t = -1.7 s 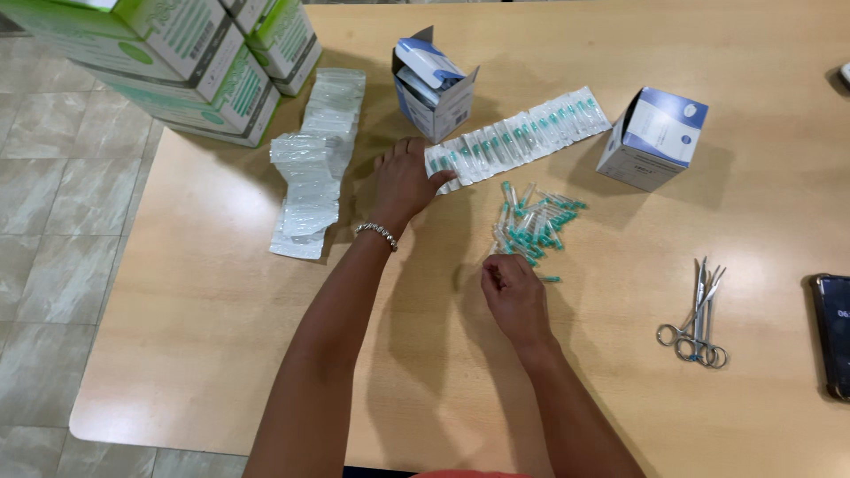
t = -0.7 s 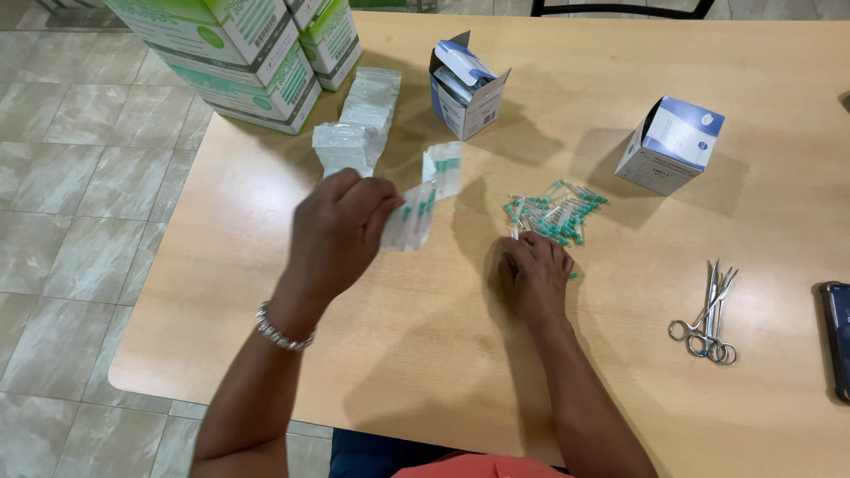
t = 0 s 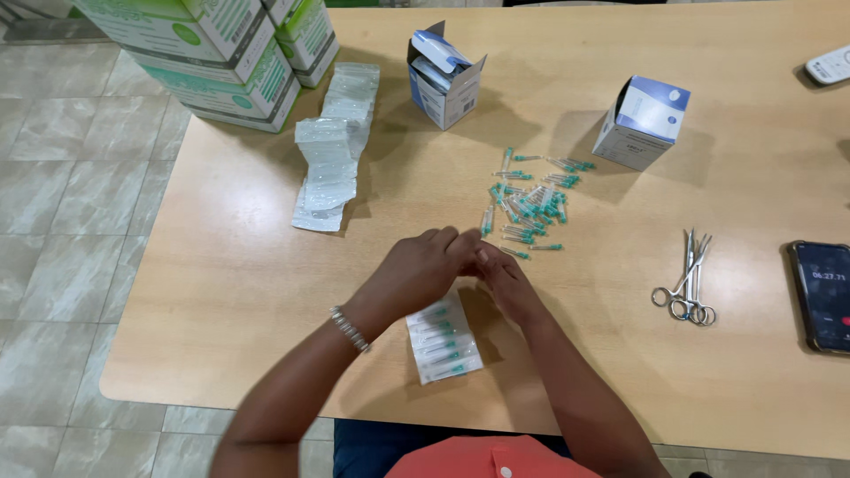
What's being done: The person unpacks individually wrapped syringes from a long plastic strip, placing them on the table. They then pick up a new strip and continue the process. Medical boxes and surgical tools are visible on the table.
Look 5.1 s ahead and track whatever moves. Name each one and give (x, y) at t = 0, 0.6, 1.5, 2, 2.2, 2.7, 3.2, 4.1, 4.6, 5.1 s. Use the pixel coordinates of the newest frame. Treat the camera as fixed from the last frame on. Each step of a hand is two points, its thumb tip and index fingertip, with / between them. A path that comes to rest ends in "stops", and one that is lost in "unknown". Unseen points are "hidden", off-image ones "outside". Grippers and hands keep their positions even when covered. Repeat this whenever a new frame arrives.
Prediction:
long blister strip of green needles: (438, 325) (455, 314) (445, 315) (447, 313) (449, 314) (442, 309) (442, 309) (455, 312) (459, 330) (461, 336)
open blue and white box: (445, 78) (445, 78) (445, 78) (445, 78) (445, 78) (456, 75) (506, 96) (505, 104) stops
closed blue and white box: (641, 122) (641, 122) (641, 122) (641, 122) (641, 122) (623, 110) (560, 106) (567, 113) stops
green capped needle: hidden (434, 243) (419, 242) (417, 240) (417, 239) (414, 235) (414, 235) (433, 233) (460, 250) (462, 249)
left hand: (461, 261)/(463, 247) (438, 266)/(423, 229) (426, 243)/(423, 235) (425, 243)/(423, 235) (428, 236)/(418, 227) (451, 92)/(421, 42) (500, 117)/(486, 52) (433, 251)/(421, 241) (456, 253)/(456, 256) (460, 246)/(463, 248)
right hand: (477, 249)/(451, 245) (465, 248)/(465, 240) (508, 138)/(509, 130) (536, 161)/(532, 146) (548, 153)/(553, 138) (601, 121)/(637, 92) (574, 129)/(556, 89) (491, 234)/(488, 222) (468, 241)/(470, 257) (467, 248)/(481, 270)

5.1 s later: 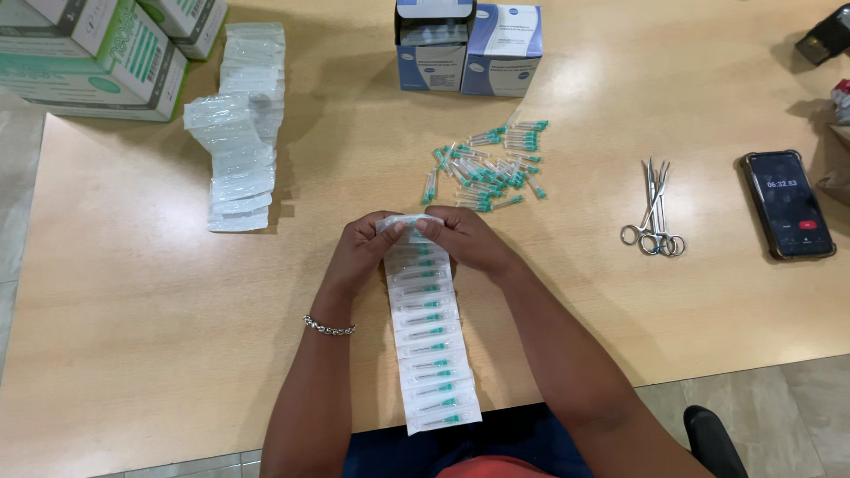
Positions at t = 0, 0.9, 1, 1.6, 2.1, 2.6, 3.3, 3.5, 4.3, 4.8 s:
long blister strip of green needles: (428, 323) (423, 317) (423, 318) (423, 314) (419, 308) (419, 311) (421, 307) (422, 308) (425, 297) (425, 297)
green capped needle: (413, 224) (407, 214) (407, 215) (456, 171) hidden hidden hidden hidden hidden hidden
green capped needle: hidden (409, 230) (409, 232) (408, 225) (408, 223) (410, 225) (409, 216) (413, 217) (459, 172) hidden
green capped needle: hidden (412, 243) (412, 245) (412, 239) (410, 235) (412, 239) (413, 230) stops
left hand: (409, 222)/(414, 223) (397, 214)/(401, 223) (400, 215)/(402, 227) (392, 213)/(393, 236) (406, 213)/(407, 225) (409, 225)/(411, 226) (396, 218)/(397, 231) (402, 218)/(405, 230) (385, 214)/(394, 233) (393, 212)/(396, 237)
right hand: (417, 222)/(438, 244) (433, 202)/(426, 206) (420, 215)/(418, 203) (461, 179)/(465, 170) (420, 209)/(422, 235) (420, 219)/(433, 238) (434, 203)/(434, 228) (426, 214)/(421, 206) (470, 176)/(473, 174) (418, 222)/(428, 238)

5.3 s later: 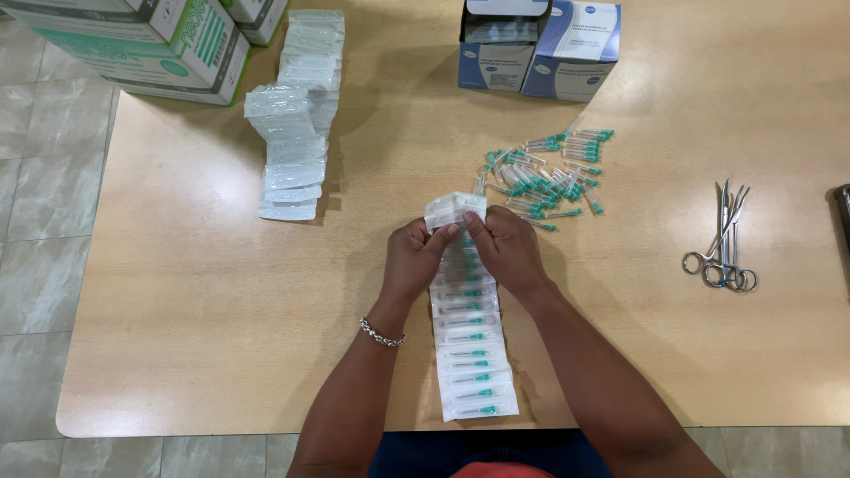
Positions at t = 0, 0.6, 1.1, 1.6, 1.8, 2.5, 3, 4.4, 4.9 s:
long blister strip of green needles: (466, 307) (466, 293) (467, 288) (469, 285) (472, 285) (468, 277) (471, 275) (469, 264) (471, 263)
green capped needle: (458, 226) (453, 220) (504, 186) hidden hidden hidden hidden hidden hidden
green capped needle: (461, 242) (457, 234) (456, 231) (459, 230) (463, 232) (454, 218) (513, 181) hidden hidden
green capped needle: (464, 255) (459, 249) (457, 244) (463, 242) (465, 243) (456, 235) (458, 233) (458, 221) (513, 178)
green capped needle: hidden (461, 258) (460, 255) (466, 253) (467, 253) (460, 247) (463, 246) (461, 235) (463, 233)
left hand: (451, 225)/(445, 242) (444, 212)/(440, 223) (428, 214)/(430, 235) (451, 209)/(454, 227) (457, 225)/(456, 237) (444, 216)/(442, 235) (439, 216)/(441, 241) (451, 214)/(452, 228) (443, 221)/(441, 242)
right hand: (466, 214)/(490, 242) (480, 208)/(476, 205) (521, 192)/(524, 189) (478, 219)/(480, 241) (476, 217)/(482, 246) (495, 200)/(478, 200) (527, 186)/(527, 183) (487, 207)/(476, 209) (522, 188)/(527, 182)

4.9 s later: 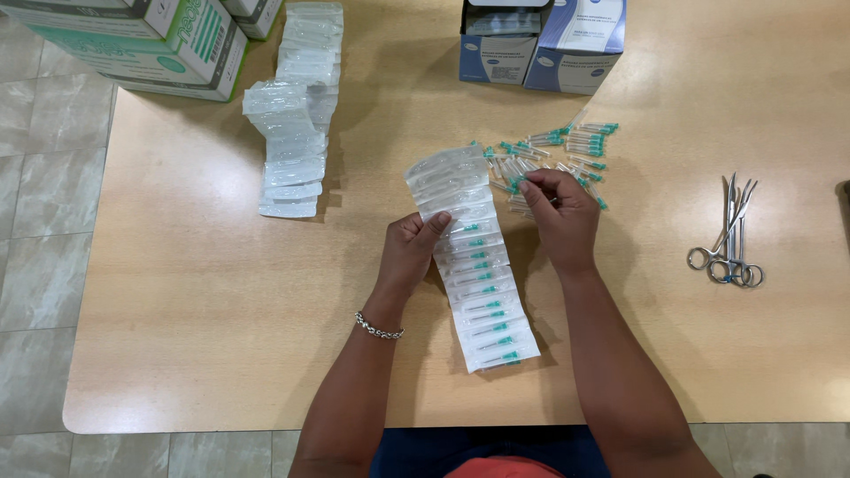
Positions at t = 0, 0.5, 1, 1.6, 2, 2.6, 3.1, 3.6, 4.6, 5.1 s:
long blister strip of green needles: (473, 259) (474, 259) (470, 254) (465, 243) (463, 240) (465, 245) (469, 245) (467, 241) (460, 226) (461, 224)
green capped needle: (465, 228) (470, 230) (466, 225) (463, 217) (513, 167) hidden hidden hidden hidden hidden
green capped needle: (470, 244) (472, 242) (470, 245) (465, 232) (463, 228) (464, 231) (463, 224) (466, 225) (501, 195) hidden
green capped needle: hidden hidden hidden (468, 247) (464, 243) (466, 245) (470, 246) (468, 241) (464, 231) (465, 229)
left hand: (444, 216)/(442, 238) (477, 217)/(467, 233) (463, 225)/(455, 239) (453, 215)/(450, 230) (443, 213)/(441, 234) (478, 221)/(473, 231) (460, 224)/(461, 241) (469, 218)/(470, 227) (431, 214)/(443, 235) (434, 212)/(445, 233)
right hand: (524, 182)/(529, 176) (486, 216)/(488, 243) (468, 214)/(498, 241) (489, 208)/(483, 207) (520, 177)/(526, 170) (477, 211)/(488, 245) (466, 213)/(498, 238) (474, 210)/(502, 246) (499, 195)/(498, 192) (489, 204)/(498, 208)

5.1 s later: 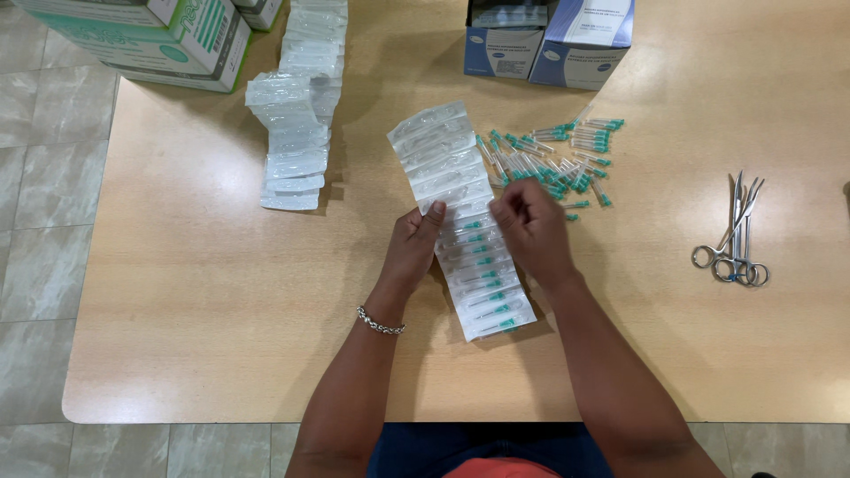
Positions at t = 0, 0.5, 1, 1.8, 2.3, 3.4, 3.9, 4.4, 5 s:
long blister strip of green needles: (462, 220) (469, 236) (466, 235) (459, 222) (468, 223) (456, 218) (462, 223) (459, 221) (464, 228)
green capped needle: (466, 226) (466, 223) (462, 219) (521, 175) hidden hidden hidden hidden hidden
green capped needle: (470, 239) (470, 236) (466, 233) (456, 222) (463, 220) (452, 208) (468, 215) (519, 170) hidden
left hand: (435, 207)/(446, 229) (469, 214)/(468, 217) (459, 214)/(459, 220) (421, 200)/(436, 216) (465, 205)/(467, 212) (437, 193)/(451, 214) (442, 201)/(457, 224) (427, 206)/(441, 229) (469, 212)/(472, 224)
right hand: (491, 200)/(500, 205) (478, 209)/(486, 239) (476, 210)/(495, 241) (536, 176)/(535, 169) (481, 204)/(482, 234) (489, 200)/(474, 200) (472, 219)/(475, 213) (523, 180)/(531, 158) (483, 216)/(478, 235)

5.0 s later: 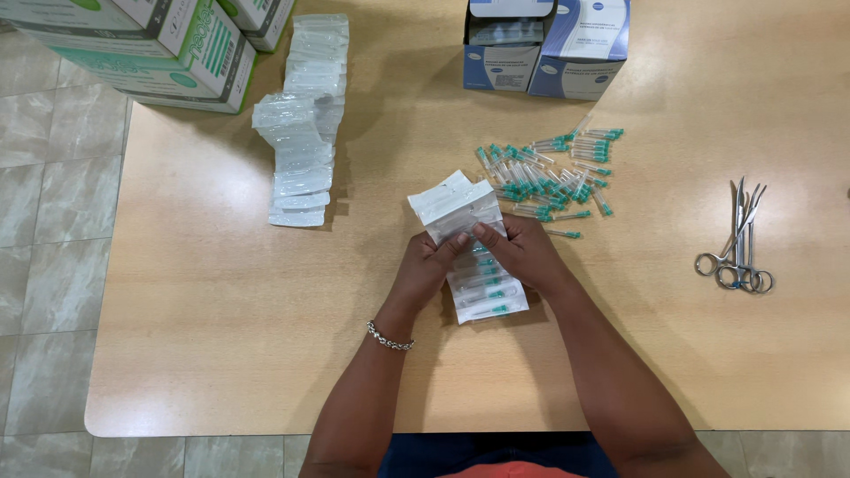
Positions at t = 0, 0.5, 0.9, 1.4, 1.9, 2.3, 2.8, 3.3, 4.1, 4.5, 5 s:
long blister strip of green needles: (469, 239) (465, 226) (464, 224) (461, 219) (465, 218) (462, 212) (457, 213) (463, 213) (457, 210) (454, 207) (463, 198)
green capped needle: (470, 239) (471, 230) (464, 225) (519, 172) hidden hidden hidden hidden hidden hidden hidden
green capped needle: (474, 251) (473, 249) (467, 243) (465, 234) (471, 234) (470, 228) (462, 224) (466, 230) (487, 221) (498, 216) hidden
left hand: (473, 224)/(476, 236) (464, 232)/(464, 246) (461, 215)/(457, 229) (434, 215)/(441, 239) (475, 221)/(467, 232) (465, 229)/(461, 239) (460, 218)/(459, 223) (466, 223)/(463, 222) (455, 218)/(453, 218) (450, 213)/(447, 215) (467, 224)/(466, 228)
right hand: (487, 226)/(483, 244) (470, 221)/(501, 248) (481, 223)/(479, 218) (531, 186)/(536, 177) (486, 221)/(487, 244) (471, 220)/(495, 245) (483, 220)/(478, 207) (478, 230)/(485, 220) (481, 229)/(481, 222) (486, 221)/(484, 227) (476, 218)/(489, 248)

